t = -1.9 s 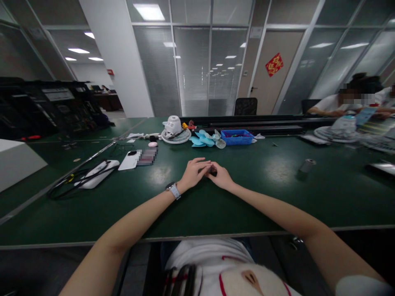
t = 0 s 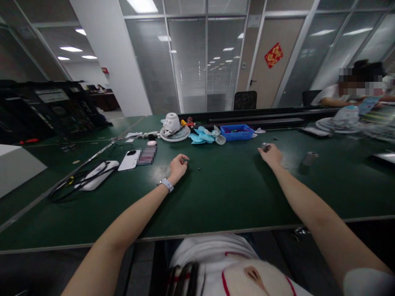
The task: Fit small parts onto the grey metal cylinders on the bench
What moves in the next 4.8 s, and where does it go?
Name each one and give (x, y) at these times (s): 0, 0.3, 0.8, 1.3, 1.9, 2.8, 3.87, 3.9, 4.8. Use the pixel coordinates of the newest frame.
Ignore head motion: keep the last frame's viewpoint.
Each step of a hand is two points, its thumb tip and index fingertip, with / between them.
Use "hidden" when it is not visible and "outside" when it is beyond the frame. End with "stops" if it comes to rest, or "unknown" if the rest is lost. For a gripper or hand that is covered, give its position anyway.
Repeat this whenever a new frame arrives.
right hand: (260, 149)/(267, 146) (248, 145)/(259, 134) (201, 175)/(194, 173) (255, 140)/(250, 136) (267, 142)/(263, 138) (259, 149)/(267, 145) stops

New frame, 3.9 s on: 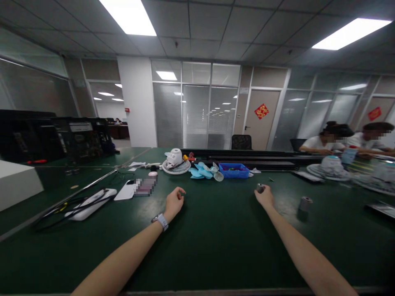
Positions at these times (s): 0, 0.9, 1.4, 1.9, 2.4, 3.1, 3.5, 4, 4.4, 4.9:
grey metal cylinder: (260, 189) (259, 190) (259, 188) (259, 189) (220, 191) (206, 203) (205, 203) (261, 186) (254, 188) (254, 188)
small dark screw: hidden hidden hidden hidden hidden (205, 193) (197, 205) (195, 206) stops
left hand: (181, 198)/(183, 194) (181, 199)/(184, 195) (182, 199)/(185, 195) (182, 198)/(184, 190) (194, 197)/(195, 195) (203, 192)/(200, 189) (197, 205)/(196, 199) (178, 185)/(178, 187) (177, 185)/(174, 189) (178, 186)/(175, 188)
right hand: (255, 190)/(261, 187) (254, 189)/(260, 186) (255, 189)/(261, 186) (255, 189)/(261, 188) (218, 193)/(223, 189) (201, 209)/(206, 202) (201, 210)/(204, 203) (254, 184)/(261, 183) (246, 186)/(255, 179) (196, 209)/(193, 207)

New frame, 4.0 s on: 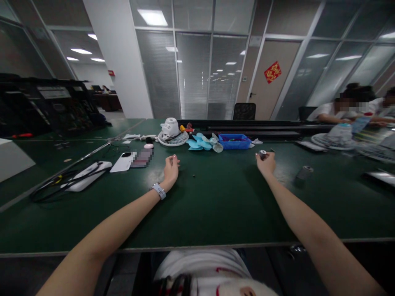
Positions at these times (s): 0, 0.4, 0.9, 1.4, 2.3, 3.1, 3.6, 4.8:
grey metal cylinder: (263, 155) (256, 157) (256, 157) (256, 157) (256, 157) (259, 157) (258, 157) (253, 155)
left hand: (176, 155)/(176, 157) (174, 156)/(172, 159) (176, 156)/(172, 159) (177, 158)/(172, 159) (178, 158)/(174, 159) (180, 160)/(174, 159) (181, 162)/(175, 159) (195, 162)/(194, 156)
right hand: (256, 154)/(263, 153) (247, 156)/(258, 148) (195, 178)/(192, 176) (249, 148)/(244, 145) (259, 153)/(258, 150) (253, 158)/(264, 153) (253, 158)/(260, 156) (245, 155)/(251, 153)

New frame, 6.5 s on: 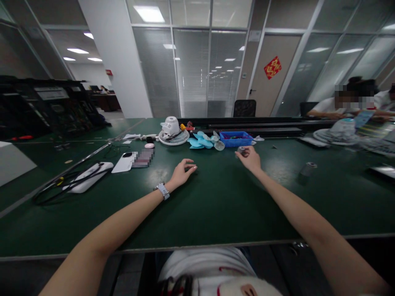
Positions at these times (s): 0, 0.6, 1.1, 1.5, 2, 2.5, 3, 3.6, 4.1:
grey metal cylinder: (239, 154) (249, 155) (258, 157) stops
left hand: (195, 168)/(192, 164) (179, 160)/(177, 161) (180, 160)/(178, 162) (181, 161)/(179, 162) (182, 162)/(179, 162) (182, 162)/(180, 162) (182, 163)/(180, 162) (183, 163)/(179, 162) (186, 164)/(183, 159)
right hand: (236, 154)/(241, 151) (239, 154)/(245, 147) (200, 179)/(193, 179) (233, 155)/(228, 152) (262, 151)/(258, 147) (260, 151)/(257, 147) (254, 157)/(260, 155) (254, 157)/(261, 154) (252, 152)/(257, 152)

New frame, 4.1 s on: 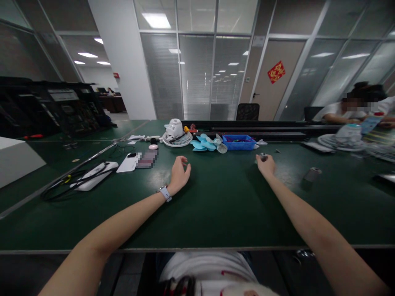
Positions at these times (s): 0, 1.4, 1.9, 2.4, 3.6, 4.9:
grey metal cylinder: (262, 158) (208, 172) (265, 158) (256, 159) stops
left hand: (189, 165)/(187, 160) (199, 175)/(196, 171) (190, 164)/(189, 165) (189, 164)/(187, 163) (187, 164)/(183, 161) (188, 166)/(184, 162)
right hand: (256, 155)/(261, 155) (203, 179)/(205, 171) (258, 158)/(265, 155) (255, 156)/(266, 149) (224, 162)/(223, 162) (256, 154)/(257, 154)

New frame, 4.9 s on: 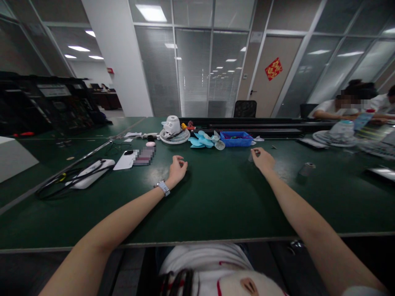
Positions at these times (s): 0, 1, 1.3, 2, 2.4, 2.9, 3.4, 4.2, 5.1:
grey metal cylinder: (252, 156) (254, 156) (254, 155) (207, 169) (205, 168) (203, 168) (263, 153) (258, 155) (256, 156)
left hand: (186, 163)/(182, 159) (186, 163)/(183, 159) (186, 164)/(183, 159) (206, 163)/(207, 162) (205, 161)/(205, 158) (196, 172)/(193, 164) (181, 156)/(178, 156) (177, 156)/(169, 156) (179, 159)/(171, 156)
right hand: (253, 151)/(254, 150) (248, 157)/(253, 155) (248, 156)/(252, 156) (200, 174)/(202, 170) (199, 174)/(201, 170) (199, 175)/(200, 168) (257, 152)/(262, 154) (250, 156)/(258, 156) (198, 176)/(192, 174)

